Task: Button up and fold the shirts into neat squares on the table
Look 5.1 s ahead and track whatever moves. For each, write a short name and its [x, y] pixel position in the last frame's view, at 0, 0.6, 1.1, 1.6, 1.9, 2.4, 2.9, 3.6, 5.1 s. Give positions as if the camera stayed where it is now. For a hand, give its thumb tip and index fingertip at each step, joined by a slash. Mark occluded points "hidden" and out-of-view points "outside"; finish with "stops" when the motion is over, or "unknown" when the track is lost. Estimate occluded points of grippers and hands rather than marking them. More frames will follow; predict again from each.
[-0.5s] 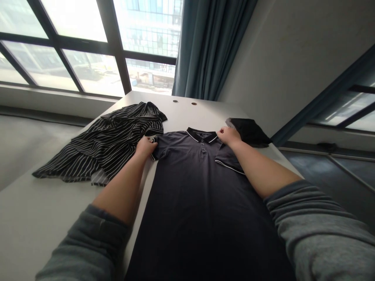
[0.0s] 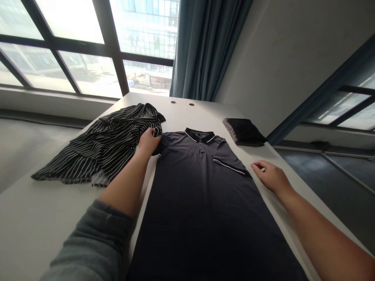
dark navy polo shirt: [198, 190] [202, 188] [197, 189] [195, 189] [196, 188] [195, 187] [203, 186] [208, 185] [205, 182]
left hand: [160, 136]/[157, 133] [190, 156]/[186, 154] [168, 158]/[169, 154] [172, 158]/[170, 159] [179, 168]/[176, 157] [178, 168]/[174, 157] [204, 143]/[199, 146] [220, 139]/[223, 140] [218, 134]/[217, 132]
right hand: [253, 165]/[251, 167] [235, 164]/[231, 166] [179, 143]/[180, 137] [174, 147]/[177, 138] [173, 143]/[176, 135] [175, 142]/[177, 134] [234, 153]/[233, 153] [231, 167]/[229, 165] [231, 167]/[229, 165]

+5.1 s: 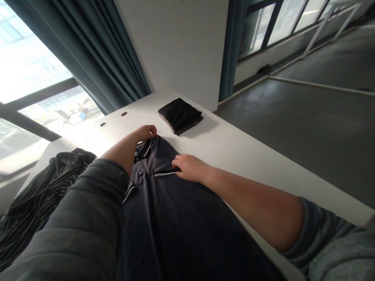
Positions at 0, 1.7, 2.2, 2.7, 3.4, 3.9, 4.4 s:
left hand: [156, 136]/[155, 135] [165, 137]/[160, 138] [163, 140]/[161, 142] unknown
right hand: [177, 172]/[175, 170] [180, 172]/[178, 169] [180, 172]/[177, 169] [181, 172]/[178, 169] [178, 172]/[173, 158] [178, 180]/[170, 163] [178, 178]/[170, 164]

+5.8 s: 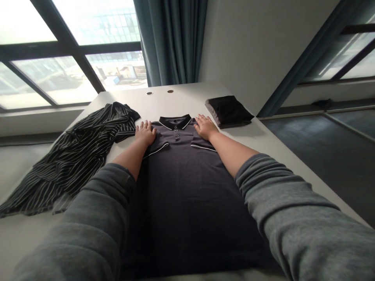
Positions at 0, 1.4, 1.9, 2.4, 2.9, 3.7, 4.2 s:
left hand: [156, 128]/[150, 122] outside/[116, 255] outside/[110, 261] outside/[101, 273] outside outside outside
right hand: [194, 126]/[195, 118] [253, 271]/[246, 238] [254, 273]/[250, 245] [268, 276]/[256, 256] [251, 256]/[239, 242] [130, 157]/[137, 143] [137, 151]/[139, 144]

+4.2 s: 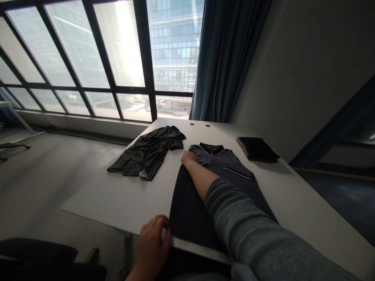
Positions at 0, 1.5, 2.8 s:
dark navy polo shirt: [209, 186] [220, 189] [218, 190]
left hand: [166, 227]/[168, 226] [209, 241]/[219, 241] [220, 226]/[219, 206]
right hand: [184, 159]/[185, 155] [212, 160]/[211, 160] [195, 158]/[199, 152]

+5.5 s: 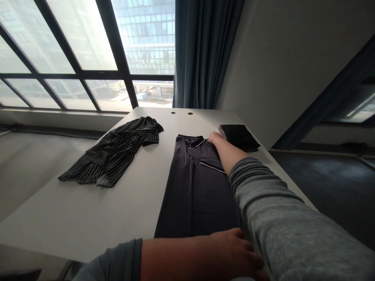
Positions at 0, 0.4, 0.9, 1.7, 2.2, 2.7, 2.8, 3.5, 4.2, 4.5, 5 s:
dark navy polo shirt: [197, 183] [192, 185] stops
left hand: [252, 280]/[252, 280] [220, 275]/[214, 269] [204, 278]/[196, 273] [203, 210]/[203, 196] [199, 194]/[196, 178] [177, 226]/[186, 207] [171, 233]/[181, 212] [159, 250]/[170, 228] [151, 259]/[166, 237] [152, 261]/[165, 237] [188, 232]/[194, 213]

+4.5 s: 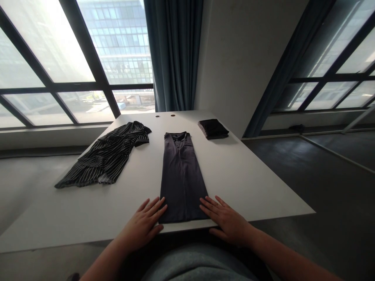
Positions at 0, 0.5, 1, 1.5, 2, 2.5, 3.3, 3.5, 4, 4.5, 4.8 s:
left hand: [161, 226]/[169, 207] [186, 199]/[188, 186] [195, 206]/[193, 187] [190, 208]/[190, 188] [156, 236]/[165, 211] [160, 219]/[162, 215] [157, 211]/[166, 205] [160, 204]/[165, 203] [160, 211]/[167, 208] [159, 217]/[168, 213] [159, 215]/[169, 212]
right hand: [210, 233]/[198, 207] [196, 175]/[190, 167] [179, 158]/[178, 150] [186, 157]/[182, 153] [212, 232]/[199, 208] [210, 220]/[202, 212] [212, 222]/[200, 211] [209, 228]/[199, 211] [212, 221]/[201, 214] [213, 216]/[204, 214] [214, 212]/[206, 212]

